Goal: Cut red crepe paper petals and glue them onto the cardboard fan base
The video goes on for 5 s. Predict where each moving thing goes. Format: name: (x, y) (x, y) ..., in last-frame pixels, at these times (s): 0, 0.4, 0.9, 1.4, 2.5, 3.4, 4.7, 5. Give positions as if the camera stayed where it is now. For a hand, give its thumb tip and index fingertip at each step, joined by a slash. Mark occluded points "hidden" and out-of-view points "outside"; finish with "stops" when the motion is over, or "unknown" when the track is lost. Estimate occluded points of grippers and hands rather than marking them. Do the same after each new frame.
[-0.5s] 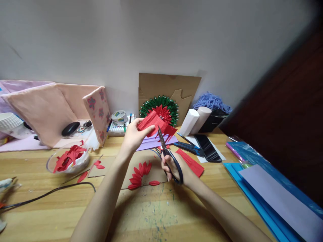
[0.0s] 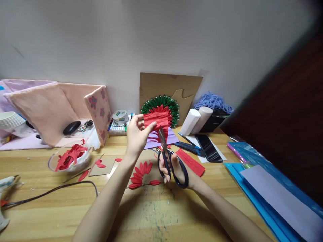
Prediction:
red crepe paper piece: (156, 123) (157, 122) (156, 123) (159, 123) (158, 128) (166, 130) (169, 132) (169, 132)
left hand: (157, 123)/(148, 119) (156, 122)/(148, 118) (154, 120)/(145, 115) (157, 123)/(150, 117) (154, 118)/(145, 115) (162, 125)/(159, 135) (164, 128)/(159, 137) (164, 128)/(159, 138)
right hand: (177, 155)/(161, 164) (170, 155)/(162, 163) (174, 158)/(161, 168) (176, 156)/(159, 166) (169, 158)/(163, 164) (181, 153)/(162, 163) (180, 156)/(165, 163) (173, 157)/(164, 163)

